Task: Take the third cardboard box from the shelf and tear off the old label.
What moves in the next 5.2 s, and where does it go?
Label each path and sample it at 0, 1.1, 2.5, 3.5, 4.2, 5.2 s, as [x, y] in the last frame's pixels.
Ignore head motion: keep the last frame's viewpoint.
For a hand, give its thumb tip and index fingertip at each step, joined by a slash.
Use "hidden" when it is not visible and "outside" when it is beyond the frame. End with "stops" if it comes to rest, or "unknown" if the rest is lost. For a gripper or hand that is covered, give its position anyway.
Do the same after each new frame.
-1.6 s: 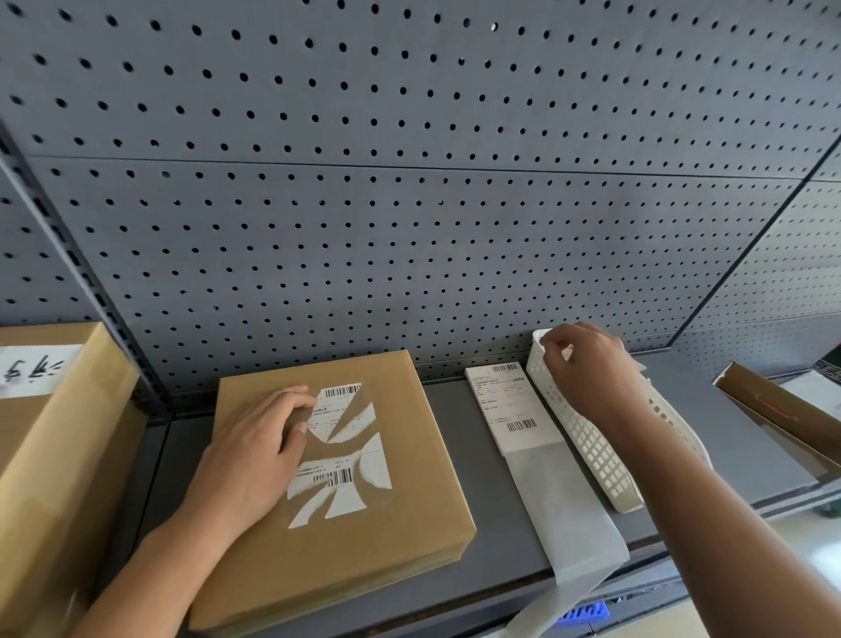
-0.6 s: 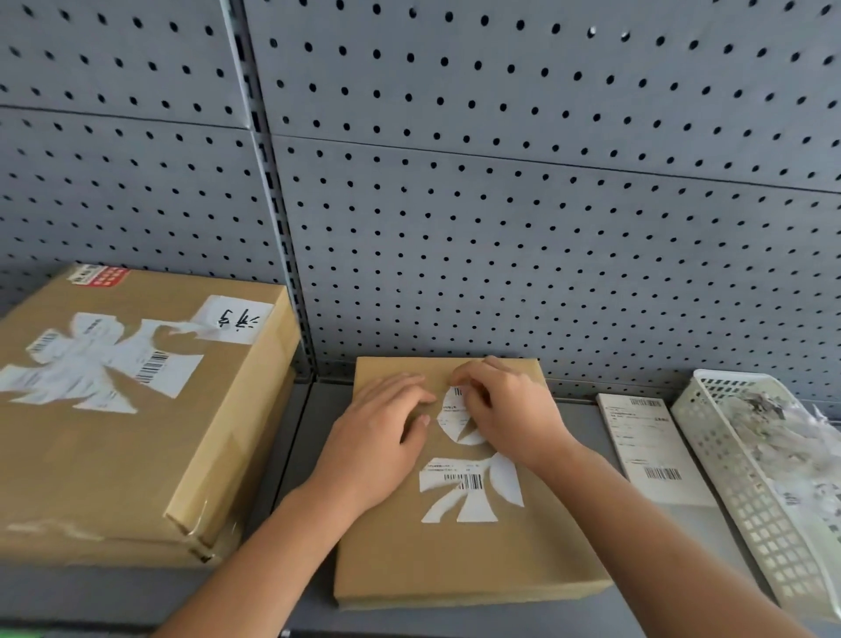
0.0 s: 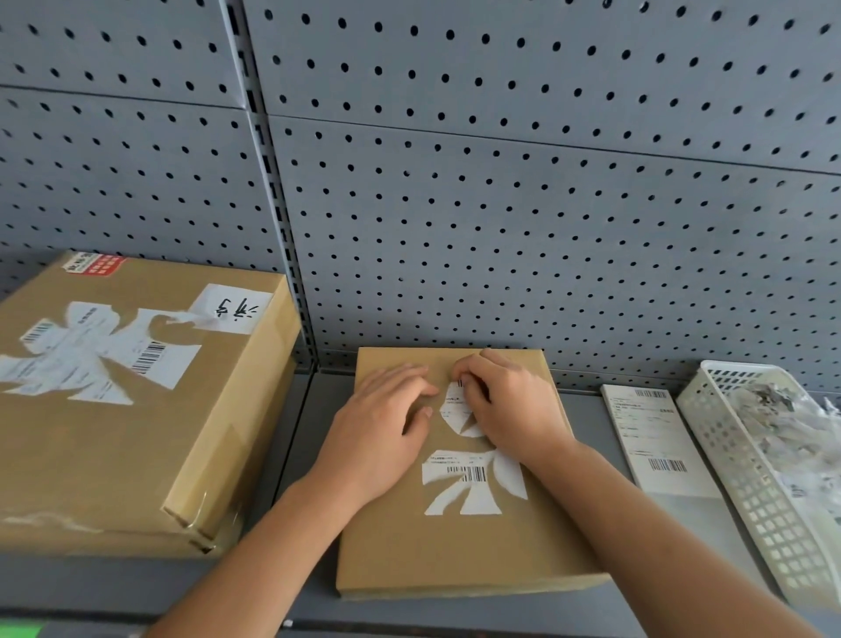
torn white label scrap with barcode: [455, 408] [454, 407] [511, 351] [759, 442] [820, 433] [815, 424]
right hand: [469, 375]/[455, 381] [457, 376]/[456, 379] [536, 360]/[533, 358] [803, 439]/[799, 426] outside outside/[831, 414]

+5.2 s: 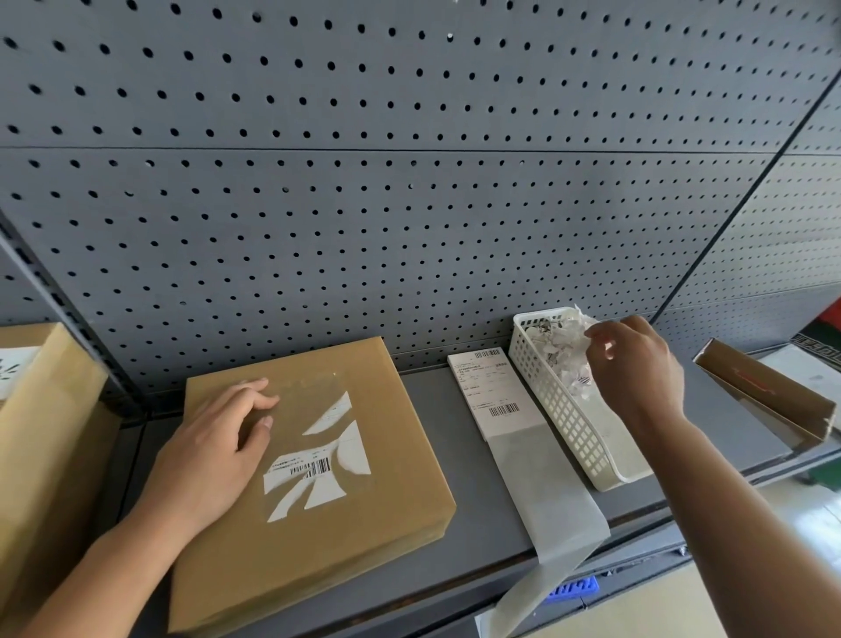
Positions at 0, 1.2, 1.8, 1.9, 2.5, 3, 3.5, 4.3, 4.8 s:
right hand: [599, 339]/[590, 334] [375, 373]/[361, 378] [366, 388]/[351, 393] [371, 389]/[353, 395] [361, 390]/[344, 396] [369, 383]/[352, 390] [366, 391]/[346, 399] [366, 392]/[343, 380] [359, 381]/[353, 381]

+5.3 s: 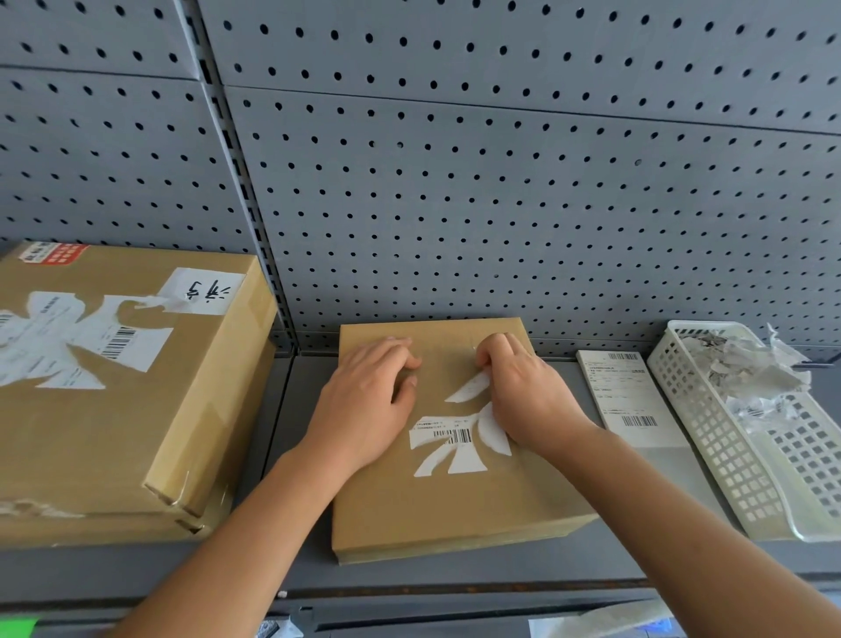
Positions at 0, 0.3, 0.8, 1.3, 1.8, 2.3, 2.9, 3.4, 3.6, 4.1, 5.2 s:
narrow white label sliver: [469, 388] [469, 388] [468, 389] [468, 389] [520, 363] [696, 363] [785, 375] [776, 387] hidden hidden hidden
right hand: [516, 379]/[487, 361] [505, 359]/[498, 352] [498, 367]/[489, 373] [495, 369]/[493, 376] [544, 346]/[543, 343] [706, 361]/[699, 346] [798, 380]/[796, 376] [799, 393]/[780, 380] [817, 382]/[795, 360] outside/[825, 332] [509, 378]/[491, 379]

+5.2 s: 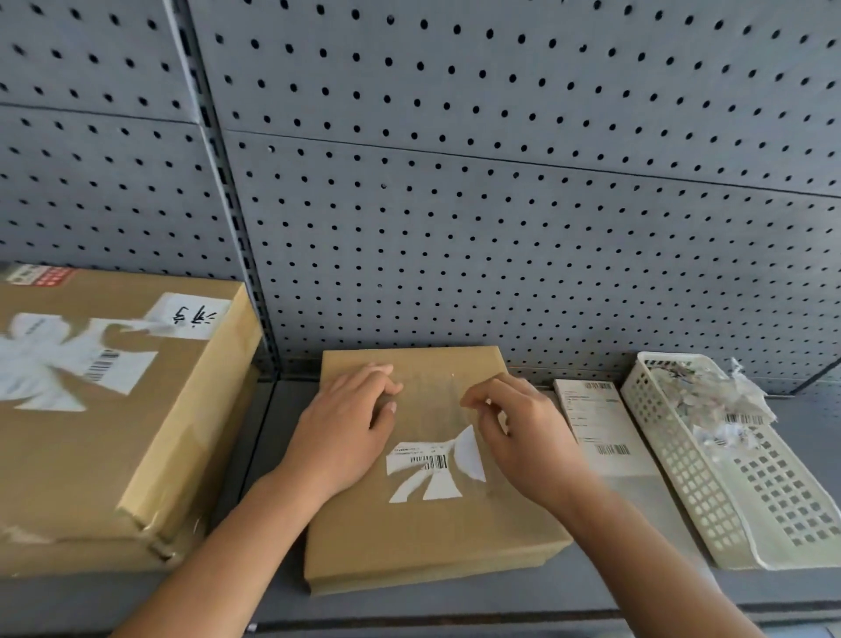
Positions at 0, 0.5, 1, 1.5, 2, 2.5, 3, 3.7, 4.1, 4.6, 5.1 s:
fan-shaped torn white label remnant: [435, 464] [435, 464] [435, 464] [434, 466] [432, 466] [432, 467] [429, 468] [432, 467] [431, 472] [496, 418] [492, 442]
right hand: [484, 406]/[466, 406] [491, 425]/[479, 424] [489, 431]/[476, 432] [487, 430]/[477, 426] [469, 451]/[464, 452] [471, 452]/[462, 433] [483, 455]/[479, 471] [446, 450]/[446, 439] [442, 457]/[448, 456] [510, 409]/[506, 391] [482, 440]/[471, 419]

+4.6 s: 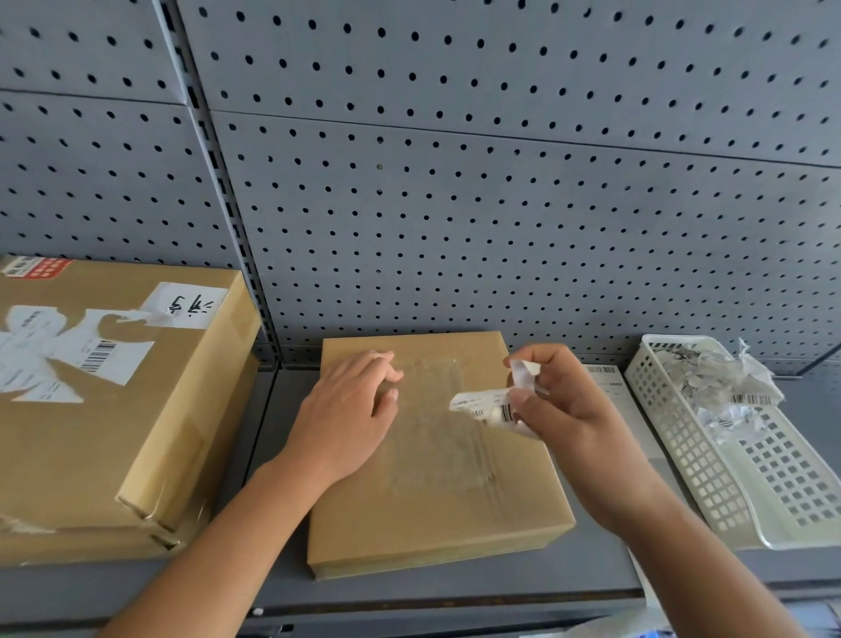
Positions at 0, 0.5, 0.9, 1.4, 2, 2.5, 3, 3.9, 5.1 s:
fan-shaped torn white label remnant: [499, 403] [495, 426] [495, 425] [498, 426] [503, 409] [501, 406] [611, 395] [743, 400] hidden
right hand: [514, 393]/[509, 375] [485, 424]/[474, 404] [496, 408]/[483, 392] [502, 416]/[489, 405] [500, 404]/[485, 374] [499, 408]/[489, 393] [609, 391]/[615, 380] [751, 401]/[737, 392] [709, 364]/[693, 349]

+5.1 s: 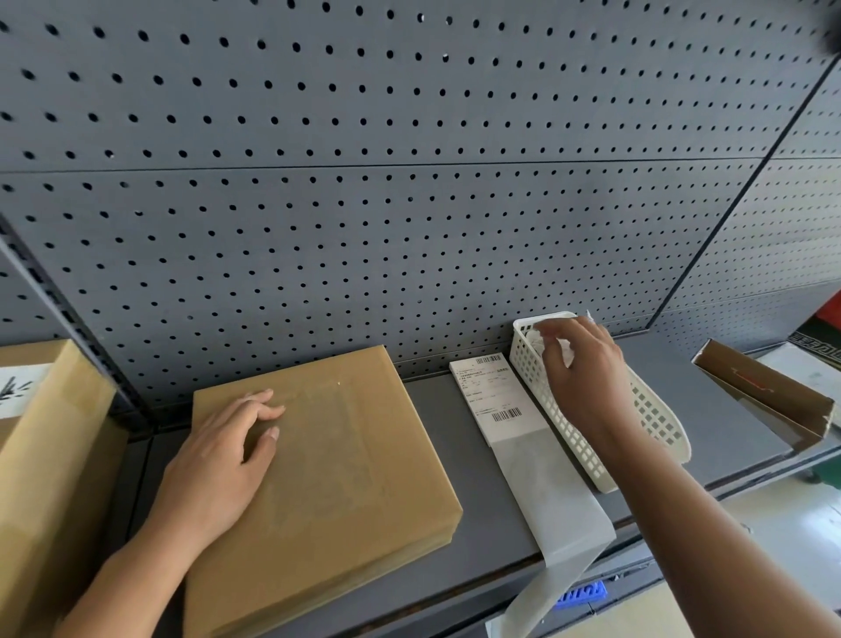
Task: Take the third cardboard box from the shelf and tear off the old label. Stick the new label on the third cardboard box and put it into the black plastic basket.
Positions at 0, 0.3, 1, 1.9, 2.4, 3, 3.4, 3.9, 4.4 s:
new shipping label on long backing strip: [506, 414] [506, 414] [501, 413] [526, 410] [535, 417] [537, 425] [542, 420] [551, 419] [559, 417]
left hand: [273, 430]/[282, 416] [274, 430]/[283, 412] [285, 421]/[292, 411] [510, 404]/[523, 415] [506, 410]/[519, 410] [539, 389]/[534, 406] [522, 422]/[525, 418] [536, 402]/[532, 397] [545, 384]/[526, 385]
right hand: [552, 338]/[538, 328] [506, 358]/[494, 347] [502, 433]/[497, 430] [501, 421]/[501, 390] [520, 406]/[510, 400] [541, 383]/[535, 393] [569, 364]/[561, 377] [585, 356]/[578, 369] [589, 354]/[582, 363]

